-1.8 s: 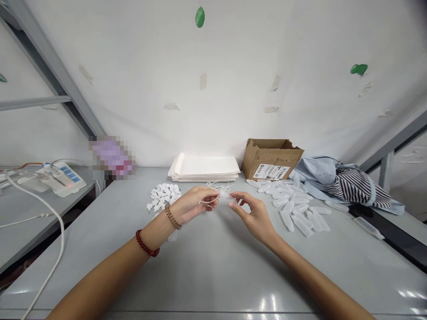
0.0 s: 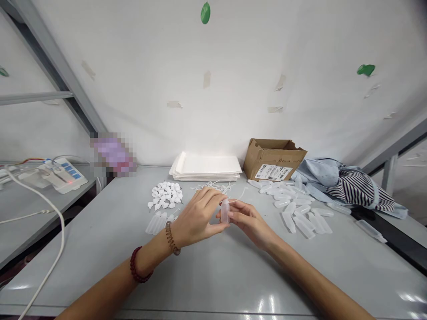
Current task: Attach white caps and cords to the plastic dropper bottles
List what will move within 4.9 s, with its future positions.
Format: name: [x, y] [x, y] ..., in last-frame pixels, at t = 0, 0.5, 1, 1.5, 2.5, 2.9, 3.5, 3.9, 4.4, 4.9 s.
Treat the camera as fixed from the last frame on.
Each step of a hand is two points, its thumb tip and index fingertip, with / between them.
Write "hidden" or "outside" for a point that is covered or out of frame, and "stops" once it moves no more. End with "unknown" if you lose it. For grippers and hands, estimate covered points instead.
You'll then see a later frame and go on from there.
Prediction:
translucent dropper bottle: [225, 212] [223, 215] [200, 229] [183, 230] [181, 230] stops
thin white cord: [239, 196] [236, 201] [211, 215] [197, 220] [193, 220] [187, 216] stops
left hand: [226, 219]/[231, 201] [228, 223]/[228, 205] [203, 239]/[206, 218] [185, 244]/[189, 223] [183, 244]/[186, 222] [184, 243]/[187, 219] [185, 244]/[186, 221] [185, 245]/[186, 222] [183, 243]/[187, 222] [183, 243]/[185, 223]
right hand: [228, 212]/[221, 207] [228, 204]/[224, 207] [221, 206]/[218, 199] [206, 217]/[204, 220] [201, 218]/[197, 220] [192, 220]/[182, 220] [192, 221]/[181, 223] [191, 221]/[181, 225] stops

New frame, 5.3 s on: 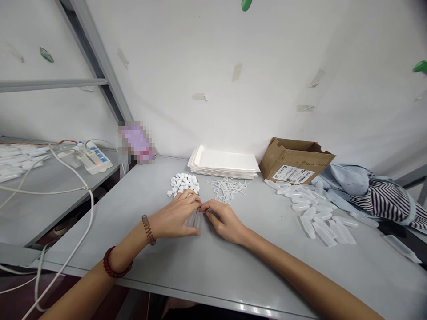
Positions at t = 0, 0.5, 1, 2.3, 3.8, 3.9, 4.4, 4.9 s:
translucent dropper bottle: hidden hidden hidden [239, 201] [241, 211] [241, 211] [240, 212] [244, 215]
thin white cord: [201, 209] [210, 209] [210, 209] [210, 209] hidden hidden hidden hidden
thin white cord: hidden hidden [218, 186] [230, 193] [231, 208] [231, 208] [232, 208] [254, 200]
left hand: [200, 232]/[202, 216] [206, 222]/[205, 202] [215, 190]/[217, 193] [231, 191]/[230, 195] [243, 208]/[243, 208] [243, 209]/[244, 208] [243, 212]/[241, 211] [241, 210]/[244, 205]
right hand: [209, 213]/[199, 214] [230, 194]/[220, 196] [290, 188]/[284, 187] [247, 209]/[243, 209] [245, 215]/[244, 216] [244, 215]/[245, 216] [240, 217]/[244, 215] [246, 215]/[239, 214]

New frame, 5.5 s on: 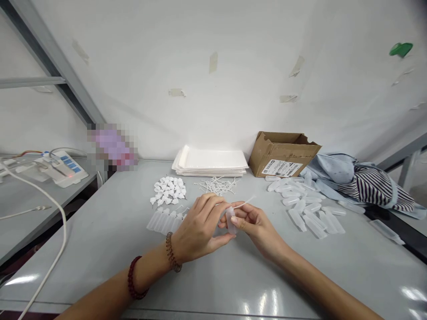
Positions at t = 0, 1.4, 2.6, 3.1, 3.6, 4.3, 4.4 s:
translucent dropper bottle: [231, 221] [189, 230] stops
thin white cord: [244, 203] [196, 215] [195, 215] [200, 213] [205, 217] stops
thin white cord: hidden hidden hidden hidden [205, 195] [199, 179] [198, 181]
left hand: [232, 231]/[234, 208] [189, 242]/[194, 217] [190, 241]/[193, 218] [195, 239]/[196, 215] [205, 201]/[204, 203] [195, 180]/[194, 184] [195, 178]/[194, 182]
right hand: [232, 217]/[228, 211] [192, 219]/[191, 225] [198, 221]/[196, 222] [205, 220]/[203, 218] [276, 190]/[273, 190] [280, 190]/[269, 186] [280, 191]/[268, 186]

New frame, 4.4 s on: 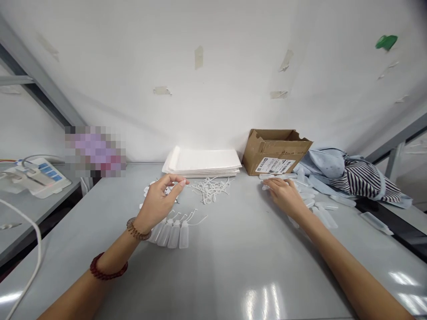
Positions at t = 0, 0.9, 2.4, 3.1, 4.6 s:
translucent dropper bottle: [266, 188] [238, 202] [221, 222] [208, 221] [190, 233]
thin white cord: [189, 184] [193, 204] [236, 209] [223, 210] [203, 225]
left hand: [185, 181]/[185, 185] [196, 198]/[198, 201] [221, 235]/[222, 212] [207, 228]/[211, 211] [190, 245]/[191, 227]
right hand: [274, 189]/[262, 185] [238, 204]/[230, 193] [225, 218]/[214, 215] [225, 211]/[222, 212] [219, 224]/[208, 229]

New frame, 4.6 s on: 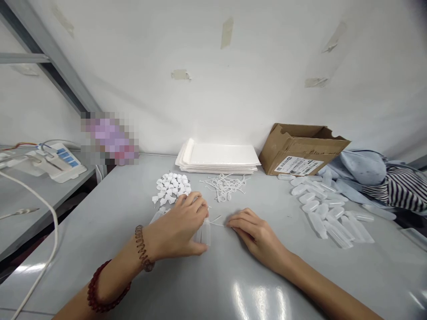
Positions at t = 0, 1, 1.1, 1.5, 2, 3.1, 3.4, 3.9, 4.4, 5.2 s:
translucent dropper bottle: [206, 233] [210, 243] stops
translucent dropper bottle: [286, 177] [286, 177] [286, 177] [286, 177] [288, 179] [254, 206] [248, 212] [246, 213] [248, 214] [247, 221]
thin white cord: hidden [222, 193] [222, 193] [221, 191] [216, 184] [228, 197] [231, 203] [231, 205] [237, 207] [263, 218]
left hand: [205, 245]/[206, 225] [217, 197]/[222, 199] [217, 197]/[221, 201] [220, 196]/[219, 201] [216, 184]/[215, 187] [230, 194]/[231, 193] [231, 199]/[234, 198] [235, 202]/[237, 202] [240, 208]/[239, 206] [238, 208]/[242, 214]
right hand: [236, 226]/[225, 230] [303, 187]/[293, 185] [301, 186]/[293, 184] [296, 179]/[282, 176] [294, 181]/[280, 178] [260, 214]/[263, 207] [254, 220]/[256, 212] [252, 223]/[256, 216] [251, 223]/[255, 216] [255, 217]/[248, 222]

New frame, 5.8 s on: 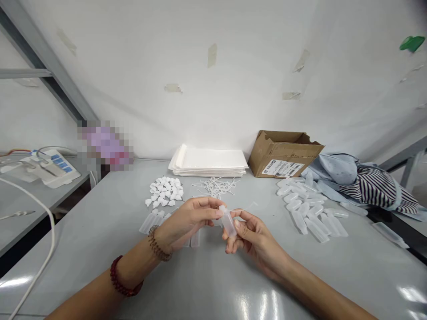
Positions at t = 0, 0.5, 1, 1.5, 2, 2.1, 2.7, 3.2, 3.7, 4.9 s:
translucent dropper bottle: [228, 221] [228, 222] [229, 221] [229, 220] [221, 218] [216, 221] [205, 231] [203, 233] stops
thin white cord: [236, 211] [246, 218] [248, 218] [247, 216] [239, 210] [234, 213] [219, 222] [215, 225] stops
left hand: [224, 212]/[227, 211] [225, 218]/[230, 212] [233, 234]/[232, 212] [232, 231]/[232, 206] [220, 228]/[227, 207] [216, 230]/[223, 210] [205, 242]/[204, 233] [203, 243]/[208, 230] [205, 245]/[207, 232] [205, 247]/[203, 229]
right hand: [234, 218]/[227, 220] [235, 220]/[230, 221] [234, 218]/[230, 220] [233, 216]/[229, 221] [232, 222]/[238, 201] [234, 217]/[237, 204] [228, 222]/[226, 227] [227, 224]/[223, 230] stops

